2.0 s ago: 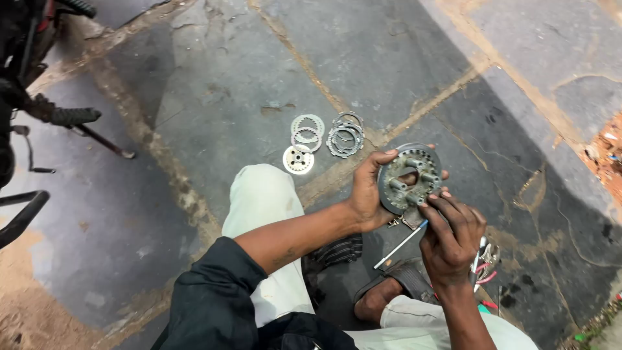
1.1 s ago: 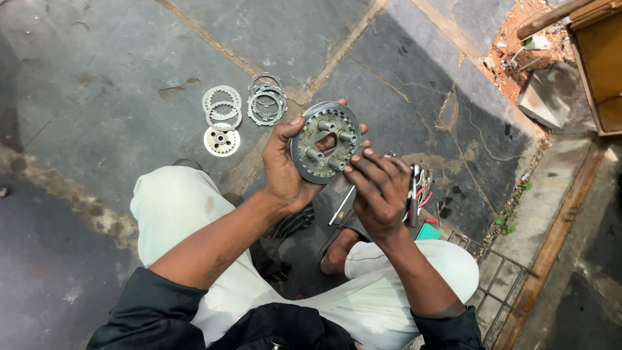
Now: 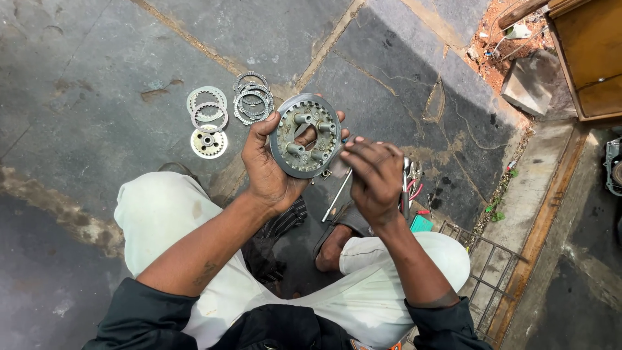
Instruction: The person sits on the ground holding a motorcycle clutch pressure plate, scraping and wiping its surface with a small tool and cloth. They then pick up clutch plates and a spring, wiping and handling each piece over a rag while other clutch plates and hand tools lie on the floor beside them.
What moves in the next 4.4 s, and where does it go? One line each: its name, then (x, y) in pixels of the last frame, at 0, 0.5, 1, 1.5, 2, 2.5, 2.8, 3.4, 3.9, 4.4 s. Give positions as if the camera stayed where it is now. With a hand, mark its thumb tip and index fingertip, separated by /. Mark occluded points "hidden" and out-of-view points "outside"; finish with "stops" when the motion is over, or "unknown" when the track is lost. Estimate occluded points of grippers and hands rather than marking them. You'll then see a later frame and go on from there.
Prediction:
folded brown sandpaper piece: (343, 163) (364, 149) (316, 188) (330, 170) (318, 188) (309, 195) (316, 192) (306, 199) (327, 178) (320, 188)
left hand: (272, 115)/(322, 100) (262, 112)/(298, 91) (278, 120)/(314, 94) (276, 119)/(316, 94) stops
right hand: (350, 160)/(343, 154) (359, 159)/(359, 147) (325, 181)/(318, 176) (341, 168)/(336, 155) (329, 183)/(320, 177) (318, 188)/(312, 184) (325, 186)/(318, 182) (318, 194)/(309, 188) (343, 174)/(333, 164) (333, 181)/(322, 174)

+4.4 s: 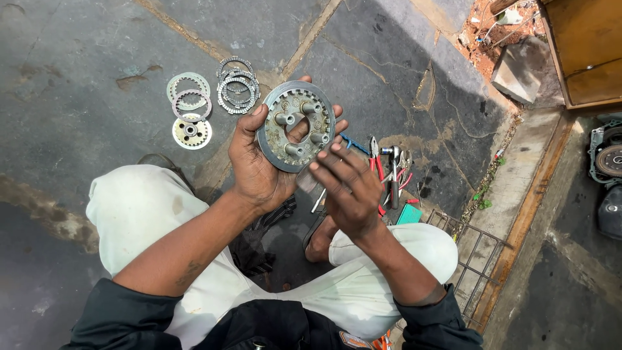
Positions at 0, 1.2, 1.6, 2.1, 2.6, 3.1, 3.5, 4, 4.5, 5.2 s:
grey metal clutch pressure plate with four posts: (296, 126) (295, 125) (296, 126) (297, 125) (298, 125) (293, 123) (295, 123) (291, 120) (286, 115) (276, 81)
folded brown sandpaper piece: (308, 179) (319, 164) (302, 183) (320, 164) (303, 184) (301, 181) (309, 170) (296, 171) (363, 116) (348, 111)
left hand: (261, 107)/(308, 82) (261, 107)/(308, 81) (262, 107)/(311, 83) (261, 106)/(311, 82) (264, 106)/(313, 83) (261, 107)/(317, 98) (262, 105)/(320, 97) (253, 102)/(312, 94) (228, 86)/(306, 81) (223, 60)/(275, 24)
right hand: (322, 172)/(311, 164) (334, 162)/(324, 151) (318, 173)/(310, 166) (328, 160)/(325, 152) (315, 179)/(307, 174) (317, 177)/(304, 170) (325, 165)/(313, 157) (315, 169)/(299, 160) (358, 128)/(353, 116) (348, 122)/(356, 110)

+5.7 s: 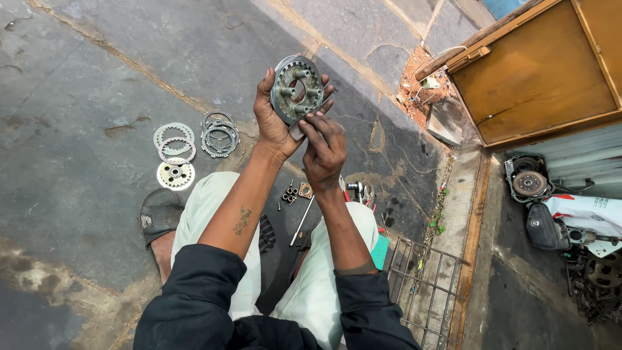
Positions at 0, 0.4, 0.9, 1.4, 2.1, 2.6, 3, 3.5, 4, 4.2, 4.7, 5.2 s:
folded brown sandpaper piece: (298, 129) (291, 136) (307, 123) (300, 129) (308, 132) (294, 141) (306, 132) (288, 148) (311, 129) (300, 136) (297, 141) (352, 119)
left hand: (266, 73)/(305, 60) (267, 74)/(305, 54) (267, 71)/(312, 60) (274, 72)/(311, 50) (271, 70)/(312, 50) (272, 72)/(314, 50) (275, 74)/(314, 48) (273, 75)/(315, 50) (277, 72)/(315, 48) (272, 71)/(314, 46) (277, 74)/(318, 55) (272, 71)/(312, 55)
right hand: (312, 133)/(304, 120) (306, 139)/(295, 127) (325, 129)/(315, 113) (311, 137)/(299, 123) (317, 139)/(308, 125) (307, 142)/(297, 132) (314, 138)/(305, 128) (307, 145)/(292, 138) (324, 135)/(314, 123) (311, 139)/(299, 134) (315, 140)/(303, 130) (352, 126)/(357, 117)

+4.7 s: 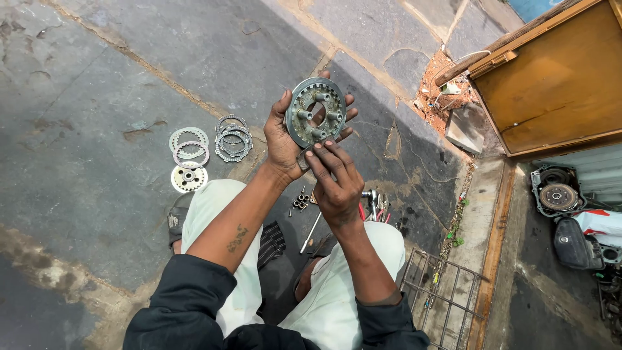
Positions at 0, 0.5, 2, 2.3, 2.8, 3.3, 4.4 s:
folded brown sandpaper piece: (305, 160) (362, 137) (307, 161) (308, 156) (316, 145) stops
left hand: (285, 93)/(327, 74) (280, 91)/(321, 74) (280, 92)/(314, 69) stops
right hand: (324, 159)/(311, 149) (362, 145)/(367, 135) (322, 160)/(311, 148) (322, 157)/(311, 144) (329, 149)/(321, 134) (335, 147)/(324, 131) (330, 146)/(321, 133)

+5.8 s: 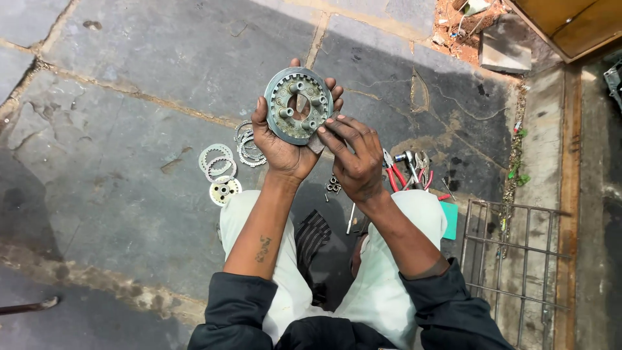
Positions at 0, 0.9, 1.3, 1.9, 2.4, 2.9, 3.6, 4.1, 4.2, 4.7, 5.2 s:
grey metal clutch pressure plate with four posts: (298, 105) (299, 105) (301, 105) (301, 105) (301, 107) (302, 107) (304, 108) (301, 105) (304, 104) (298, 110) (311, 120)
folded brown sandpaper piece: (318, 141) (319, 141) (323, 139) (326, 136) (310, 157) (323, 140) (316, 149) (317, 142) (324, 131) (312, 147) (323, 147)
left hand: (257, 100)/(294, 62) (260, 103)/(297, 62) (261, 102)/(299, 62) (261, 101)/(299, 62) (264, 99)/(302, 63) (261, 101)/(300, 63) (266, 102)/(305, 66) (263, 103)/(300, 67) (264, 99)/(310, 73) (261, 106)/(299, 80) (274, 115)/(311, 90)
right hand: (337, 142)/(321, 130) (340, 140)/(322, 128) (342, 140)/(324, 125) (344, 134)/(327, 125) (329, 153)/(309, 146) (340, 139)/(324, 129) (335, 146)/(317, 138) (336, 139)/(318, 128) (341, 132)/(326, 120) (334, 150)/(316, 141) (341, 148)/(326, 137)

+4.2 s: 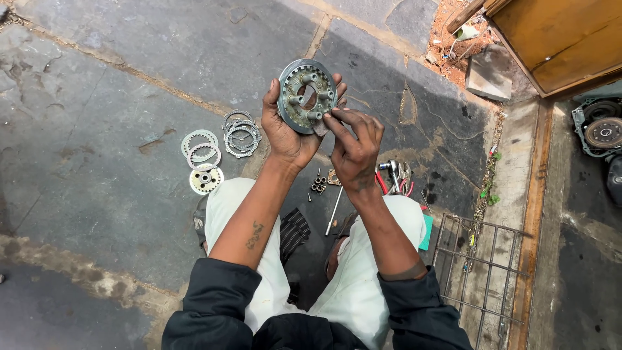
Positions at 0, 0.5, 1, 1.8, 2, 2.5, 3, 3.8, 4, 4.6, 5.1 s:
grey metal clutch pressure plate with four posts: (307, 96) (299, 102) (309, 114) (287, 165) (280, 159) (272, 153) (276, 150) (286, 156) (286, 157) (291, 163) (301, 169)
folded brown sandpaper piece: (322, 126) (307, 141) (318, 142) (309, 180) (333, 160) (318, 161) (284, 180) (284, 188) (290, 185) (310, 185) (312, 200)
left hand: (270, 83)/(317, 68) (263, 91)/(305, 73) (274, 103)/(314, 85) (259, 160)/(292, 140) (246, 159)/(286, 138) (244, 152)/(261, 122) (246, 149)/(267, 123) (258, 152)/(282, 126) (257, 154)/(280, 128) (261, 161)/(292, 135) (271, 164)/(302, 137)
right hand: (338, 130)/(327, 115) (327, 148)/(312, 135) (335, 146)/(323, 133) (324, 176)/(313, 169) (334, 166)/(333, 159) (318, 168)/(318, 159) (300, 182)/(287, 169) (301, 194)/(287, 181) (307, 190)/(293, 176) (324, 189)/(313, 177) (328, 200)/(312, 189)

